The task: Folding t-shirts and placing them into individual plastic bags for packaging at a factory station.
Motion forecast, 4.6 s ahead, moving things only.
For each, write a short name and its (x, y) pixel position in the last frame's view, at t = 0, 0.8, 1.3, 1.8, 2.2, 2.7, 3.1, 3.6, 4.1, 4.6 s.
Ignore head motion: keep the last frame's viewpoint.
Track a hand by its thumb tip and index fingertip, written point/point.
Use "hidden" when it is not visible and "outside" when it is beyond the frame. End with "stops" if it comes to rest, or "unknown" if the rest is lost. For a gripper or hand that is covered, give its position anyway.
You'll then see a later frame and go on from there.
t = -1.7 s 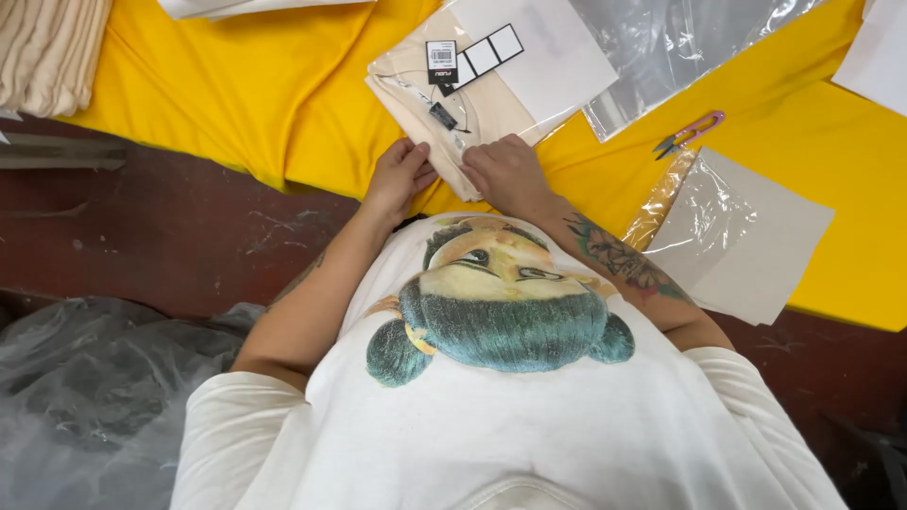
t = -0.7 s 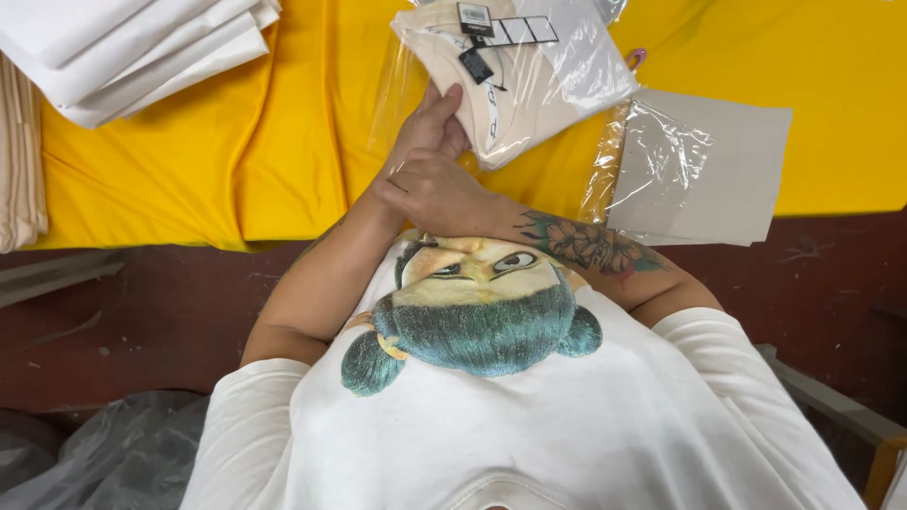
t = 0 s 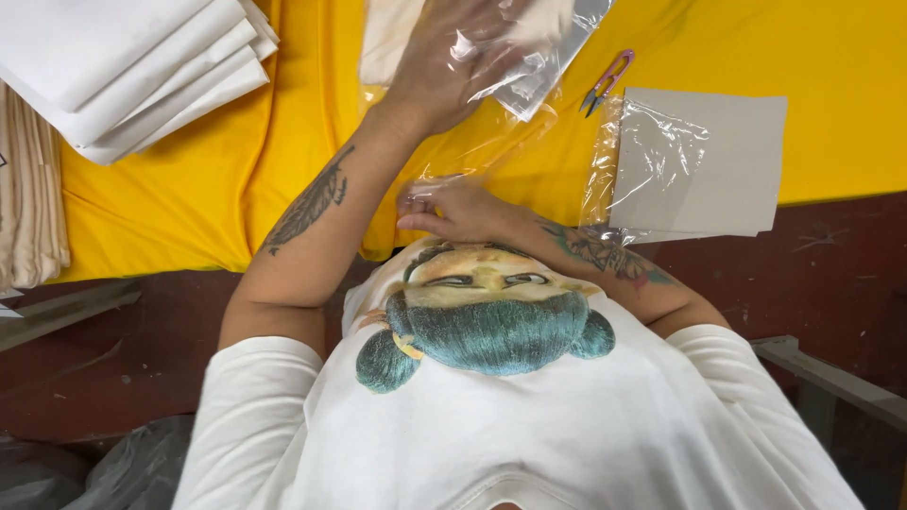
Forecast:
cream t-shirt in clear plastic bag: (461, 35) (422, 69) (415, 68) (427, 107) (418, 111) (422, 107) (423, 108) (424, 109) (426, 109) (431, 105)
left hand: (511, 52)/(516, 4) (448, 131)/(479, 101) (390, 151)/(371, 114) (345, 140)/(338, 117) (343, 144)/(340, 140) (332, 143)/(332, 132) (339, 153)/(338, 144) (336, 144)/(334, 140) (339, 146)/(337, 139) (327, 148)/(330, 147)
right hand: (403, 223)/(407, 215) (474, 181)/(496, 199) (407, 140)/(424, 109) (397, 155)/(407, 145) (380, 147)/(371, 117) stops

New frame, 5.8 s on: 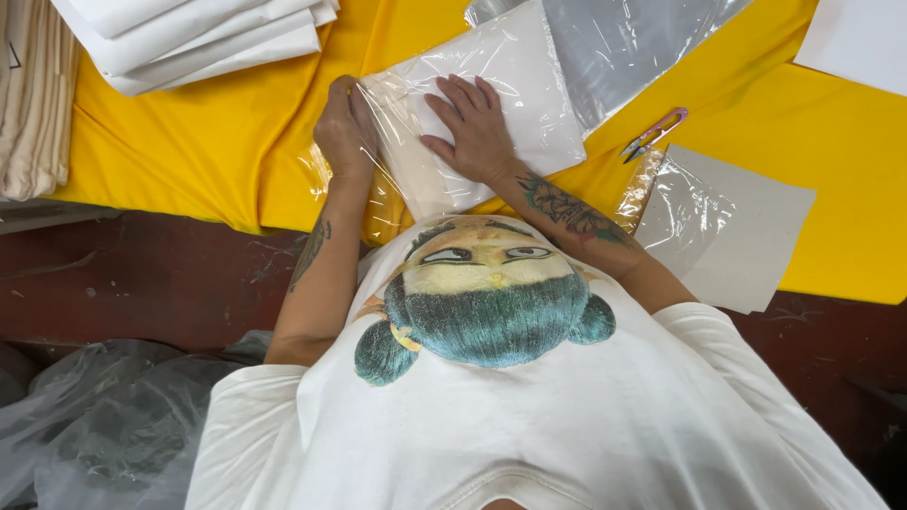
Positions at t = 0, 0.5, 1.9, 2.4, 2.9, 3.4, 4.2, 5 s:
cream t-shirt in clear plastic bag: (475, 106) (466, 111) (471, 139) (472, 142) (476, 148) (477, 149) (487, 153) (485, 154)
left hand: (353, 89)/(352, 80) (357, 109)/(359, 103) (355, 100)/(355, 93) (368, 82)/(370, 96) (388, 104)/(383, 75) (403, 91)/(402, 99) (407, 83)/(409, 82) (414, 100)/(406, 86)
right hand: (418, 135)/(427, 98) (379, 92)/(363, 75) (396, 97)/(390, 76) (396, 113)/(384, 72) (419, 85)/(418, 79) (421, 73)/(416, 74) (449, 78)/(434, 60) (443, 89)/(443, 80)

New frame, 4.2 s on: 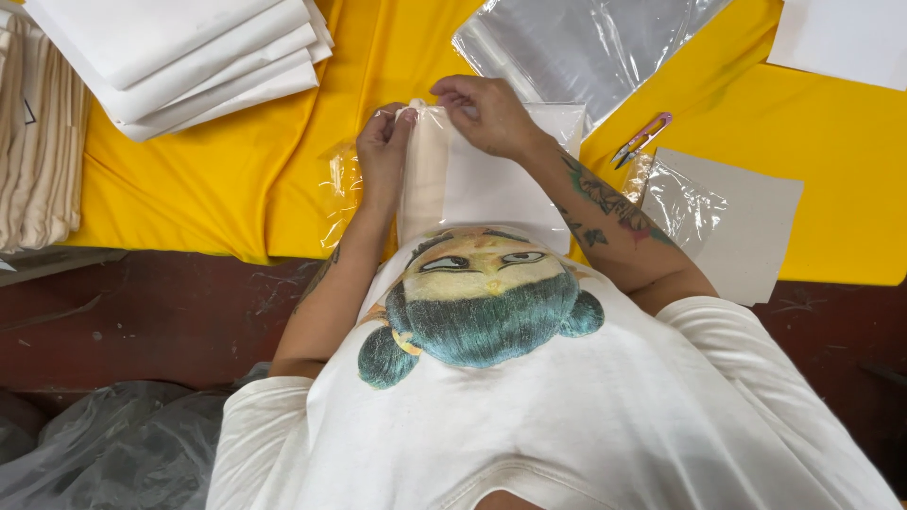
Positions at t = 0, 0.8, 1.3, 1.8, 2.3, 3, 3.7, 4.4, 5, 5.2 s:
cream t-shirt in clear plastic bag: (489, 173) (488, 174) (485, 171) (488, 173) (488, 161) (485, 116) (482, 73) (477, 114) stops
left hand: (409, 113)/(410, 111) (417, 127)/(408, 115) (408, 125)/(400, 115) (412, 128)/(404, 125) (374, 120)/(372, 98) (413, 148)/(422, 137) (426, 126)/(434, 88) (420, 193)/(422, 189) stops
right hand: (450, 105)/(434, 90) (444, 116)/(443, 107) (445, 120)/(440, 107) (449, 119)/(447, 107) (495, 101)/(501, 76) unknown

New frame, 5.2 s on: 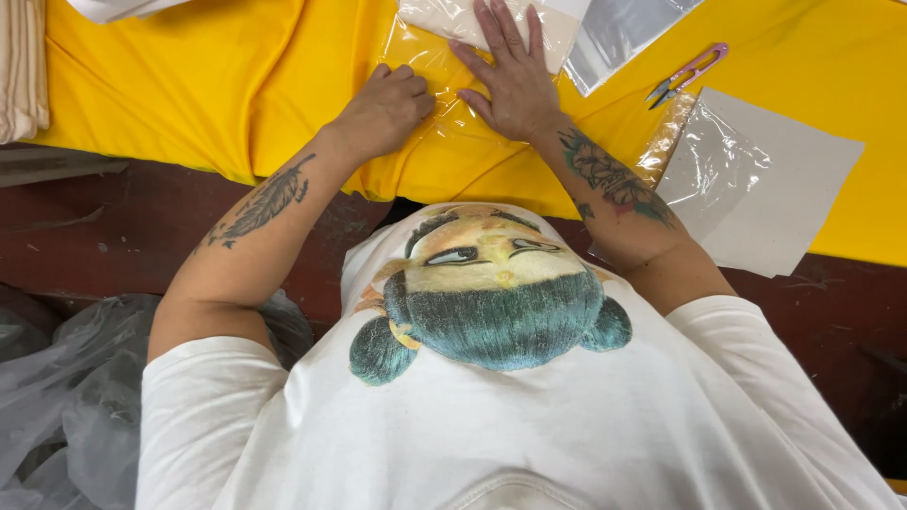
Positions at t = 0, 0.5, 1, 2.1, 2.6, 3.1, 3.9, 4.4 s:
cream t-shirt in clear plastic bag: (492, 20) (487, 22) (487, 26) (495, 17) (503, 7) (488, 27) (495, 33) (495, 48)
left hand: (422, 111)/(422, 113) (384, 160)/(396, 156) (426, 120)/(432, 119) (330, 221)/(335, 203) unknown
right hand: (453, 88)/(444, 38) (452, 87)/(443, 33) (456, 86)/(447, 33) (529, 144)/(521, 107) (535, 150)/(543, 156) (537, 166)/(536, 143) (538, 151)/(530, 117) (555, 140)/(538, 117)

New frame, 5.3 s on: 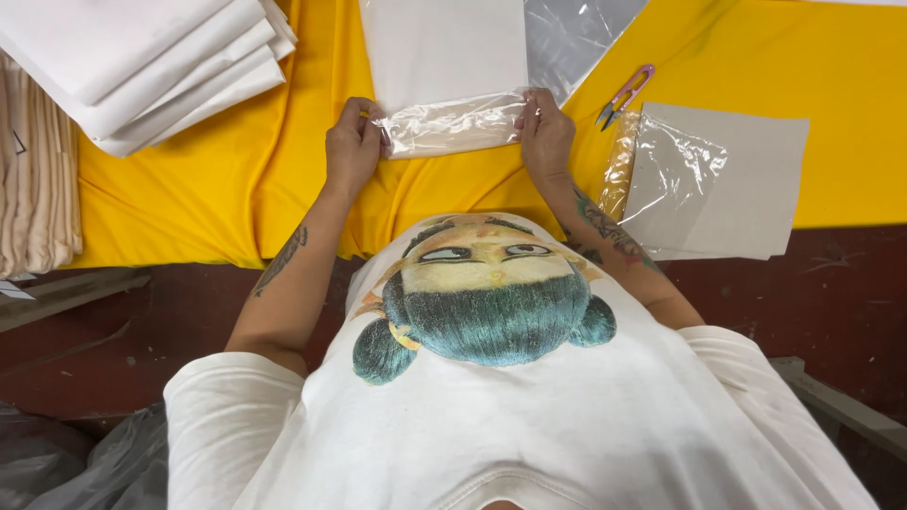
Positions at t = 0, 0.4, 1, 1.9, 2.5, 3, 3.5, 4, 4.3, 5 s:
cream t-shirt in clear plastic bag: (448, 68) (447, 58) (444, 50) (440, 33) (426, 27) outside hidden hidden hidden hidden
folded cream t-shirt with white paper and tags: (128, 37) (128, 37) (128, 37) (128, 37) (128, 37) (128, 37) outside outside outside (289, 101)
left hand: (377, 119)/(379, 116) (378, 105)/(385, 94) (371, 67)/(375, 82) (426, 87)/(404, 42) (378, 69)/(389, 26) outside (71, 62)/outside (55, 57)/outside (46, 41)/outside (202, 116)/(275, 102)
right hand: (531, 99)/(519, 96) (538, 84)/(532, 82) (524, 52)/(532, 56) (454, 99)/(482, 25) (491, 35)/(471, 23) (483, 8)/(471, 6) outside outside outside (399, 122)/(388, 97)

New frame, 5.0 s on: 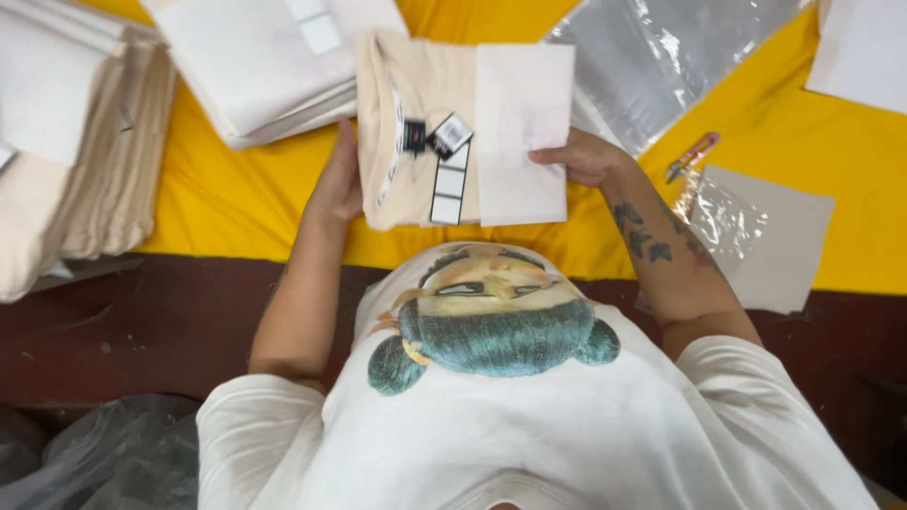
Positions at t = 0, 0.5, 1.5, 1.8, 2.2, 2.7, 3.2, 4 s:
folded cream t-shirt with white paper and tags: (465, 133) (549, 165) (549, 165) (549, 165) (507, 168) (499, 167) (496, 167) (541, 169)
clear plastic bag: (666, 50) (616, 75) (639, 75) (652, 70) (638, 77) (635, 76) (630, 84) (643, 71)
left hand: (352, 130)/(405, 123) (399, 201)/(367, 182) (581, 72)/(567, 63) (620, 50)/(600, 44) (545, 102)/(523, 70) (597, 81)/(597, 90) (532, 85)/(506, 62) (552, 96)/(553, 49)
right hand: (526, 159)/(507, 133) (601, 116)/(631, 92) (657, 111)/(654, 113) (637, 85)/(625, 79) (651, 65)/(660, 62) (642, 73)/(623, 63) (597, 80)/(588, 73) (587, 83)/(569, 65)

